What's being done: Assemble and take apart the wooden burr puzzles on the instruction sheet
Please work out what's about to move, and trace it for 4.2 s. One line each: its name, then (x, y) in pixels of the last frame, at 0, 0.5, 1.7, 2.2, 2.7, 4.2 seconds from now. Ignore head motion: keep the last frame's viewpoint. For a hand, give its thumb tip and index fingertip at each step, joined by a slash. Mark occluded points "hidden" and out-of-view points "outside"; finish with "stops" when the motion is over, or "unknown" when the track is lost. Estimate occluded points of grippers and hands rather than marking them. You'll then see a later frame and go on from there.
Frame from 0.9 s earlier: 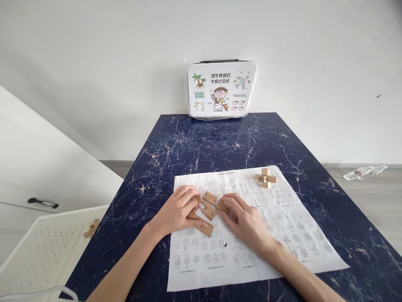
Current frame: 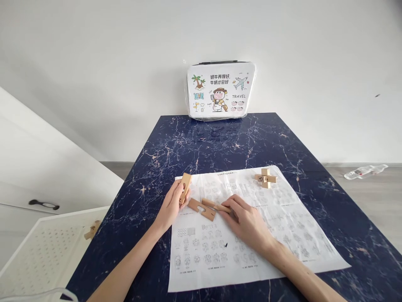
flat wooden piece with oval slot: (185, 188) (188, 185) (204, 196) stops
left hand: (185, 182)/(190, 191) (190, 188)/(197, 191) (206, 205)/(212, 183) (207, 208)/(211, 184) (208, 212)/(210, 185) (212, 205)/(213, 185)
right hand: (222, 209)/(221, 211) (223, 207)/(226, 215) (220, 211)/(223, 217) (220, 211)/(223, 217) (220, 212)/(222, 217) (218, 217)/(217, 218)

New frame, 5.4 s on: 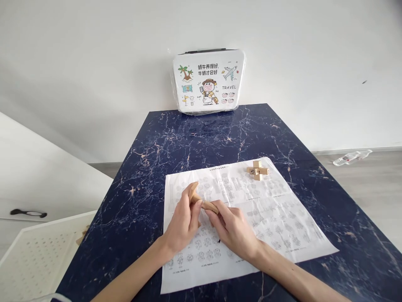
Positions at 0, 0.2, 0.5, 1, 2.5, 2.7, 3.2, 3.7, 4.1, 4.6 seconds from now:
flat wooden piece with oval slot: (192, 193) (192, 193) (197, 193) (198, 194) (176, 181) (178, 182) (183, 183) (198, 197) (205, 203) (208, 206)
flat notched wooden piece: (206, 205) (206, 205) (207, 206) (208, 206) (181, 190) (182, 192) (189, 194) (200, 202) (202, 207) (200, 208)
flat wooden piece with C-shaped notch: hidden hidden hidden hidden (189, 217) (193, 222) (206, 219) (219, 195) (215, 203) (206, 210)
left hand: (199, 201)/(200, 184) (200, 200)/(201, 184) (201, 200)/(205, 186) (201, 201)/(206, 187) (173, 181)/(181, 194) (174, 180)/(183, 191) (179, 187)/(183, 174) (194, 201)/(196, 189) (200, 210)/(203, 196) (197, 209)/(201, 204)
right hand: (209, 211)/(206, 214) (210, 211)/(206, 213) (208, 212)/(207, 218) (208, 213)/(206, 216) (199, 236)/(190, 225) (199, 240)/(195, 229) (203, 232)/(204, 214) (220, 209)/(225, 189) (213, 224)/(219, 196) (204, 235)/(210, 198)

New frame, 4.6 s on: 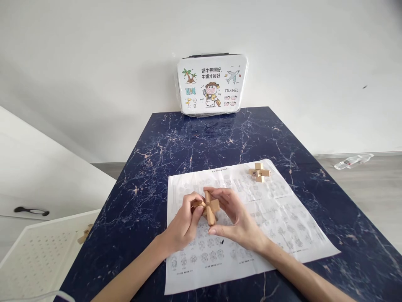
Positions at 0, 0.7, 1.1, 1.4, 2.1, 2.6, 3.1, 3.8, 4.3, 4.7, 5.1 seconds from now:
flat wooden piece with oval slot: (212, 206) (213, 203) (210, 206) (211, 205) (204, 210) (204, 208) (203, 211) (205, 216) (206, 217) (206, 217) (213, 205)
flat notched wooden piece: (203, 207) (205, 207) (201, 206) (204, 207) (209, 220) (205, 223) (205, 226) (209, 227) (211, 227) (212, 227) (214, 222)
flat wooden piece with C-shaped notch: (210, 209) (210, 206) (209, 206) (209, 206) (210, 203) (201, 203) (201, 206) (205, 213) (206, 213) (206, 213) (208, 206)
left hand: (200, 208)/(204, 204) (201, 201)/(202, 204) (200, 200)/(199, 203) (200, 201)/(200, 204) (204, 197)/(200, 206) (202, 196)/(200, 208) (204, 199)/(201, 209) (204, 199)/(200, 211) unknown
right hand: (208, 234)/(213, 197) (206, 232)/(214, 197) (206, 230)/(213, 198) (207, 229)/(213, 198) (213, 209)/(210, 201) (211, 211)/(202, 207) (212, 214)/(205, 211) (216, 211)/(206, 211) (215, 209)/(205, 211) (215, 209)/(206, 210) (218, 203)/(207, 202)

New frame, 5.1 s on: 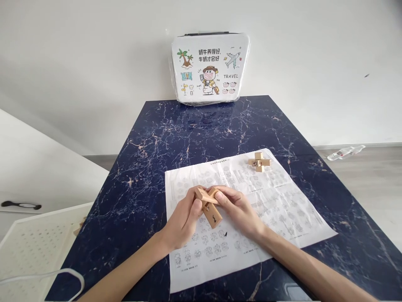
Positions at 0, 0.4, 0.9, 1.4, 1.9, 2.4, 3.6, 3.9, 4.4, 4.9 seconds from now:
flat wooden piece with oval slot: (210, 196) (210, 197) (206, 201) (203, 199) (202, 199) (205, 205) (242, 153) stops
flat notched wooden piece: (211, 213) (212, 216) (203, 216) (203, 211) (201, 211) (200, 213) (242, 154) stops
flat wooden piece with C-shaped notch: (205, 197) (205, 199) (196, 207) (195, 202) (193, 201) (195, 209) (241, 151) stops
left hand: (201, 198)/(211, 197) (205, 206)/(211, 197) (216, 233)/(207, 189) (217, 225)/(206, 185) (212, 224)/(197, 177) (210, 239)/(199, 178) (188, 180)/(188, 177) (188, 180)/(189, 182) (195, 192)/(191, 200) (191, 197)/(179, 210)
right hand: (215, 194)/(204, 193) (213, 197)/(205, 197) (207, 205)/(199, 200) (209, 202)/(206, 198) (205, 208)/(207, 207) (210, 209)/(212, 214) (237, 167)/(229, 167) (221, 180)/(221, 187) (230, 172)/(232, 190) (239, 167)/(246, 189)

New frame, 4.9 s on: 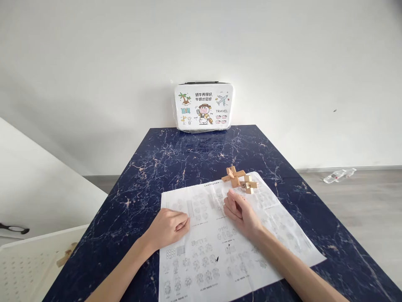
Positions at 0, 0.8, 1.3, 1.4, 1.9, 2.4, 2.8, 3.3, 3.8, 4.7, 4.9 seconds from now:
pale wooden cross burr puzzle: (247, 185) (247, 185) (247, 185) (247, 185) (247, 185) (247, 185) (246, 183) (226, 198) (202, 234) (199, 221) (199, 221)
left hand: (187, 219)/(174, 231) (202, 255)/(194, 266) (200, 250)/(190, 264) (199, 248)/(189, 261) (193, 231)/(181, 246) (192, 226)/(179, 238) (186, 208)/(171, 220) (186, 207)/(173, 219) (206, 265)/(211, 219) (205, 237)/(204, 213) (205, 238)/(204, 212)
right hand: (229, 189)/(236, 211) (224, 195)/(231, 213) (225, 191)/(231, 208) (227, 190)/(231, 206) (239, 185)/(244, 195) (245, 181)/(250, 194) (246, 181)/(249, 194) (219, 207)/(232, 224) (208, 245)/(221, 248) (204, 227)/(216, 237) (206, 224)/(216, 233)

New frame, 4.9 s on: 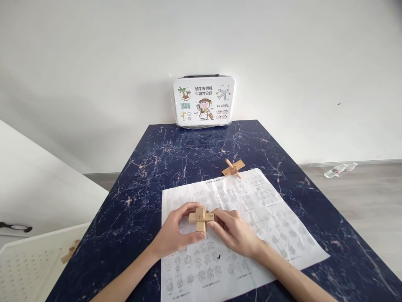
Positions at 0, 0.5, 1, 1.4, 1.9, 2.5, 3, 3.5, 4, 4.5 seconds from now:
pale wooden cross burr puzzle: (201, 219) (201, 221) (200, 222) (202, 223) (200, 224) (200, 228) (195, 222) (197, 217) (182, 207) (190, 203)
pale notched wooden bar: hidden hidden hidden hidden hidden hidden hidden (205, 215) (207, 202) (203, 211)
left hand: (207, 236)/(205, 210) (206, 236)/(207, 213) (206, 236)/(206, 216) (207, 242)/(205, 212) (205, 237)/(206, 221) (203, 236)/(207, 230) (196, 226)/(205, 214) (193, 206)/(199, 212) (181, 195)/(186, 210) (190, 204)/(196, 205)
right hand: (208, 222)/(218, 231) (208, 225)/(209, 226) (209, 227)/(207, 224) (210, 225)/(216, 233) (209, 228)/(208, 229) (210, 228)/(204, 221) (206, 226)/(200, 214) (210, 216)/(206, 211) (214, 208)/(212, 206) (209, 217)/(208, 213)

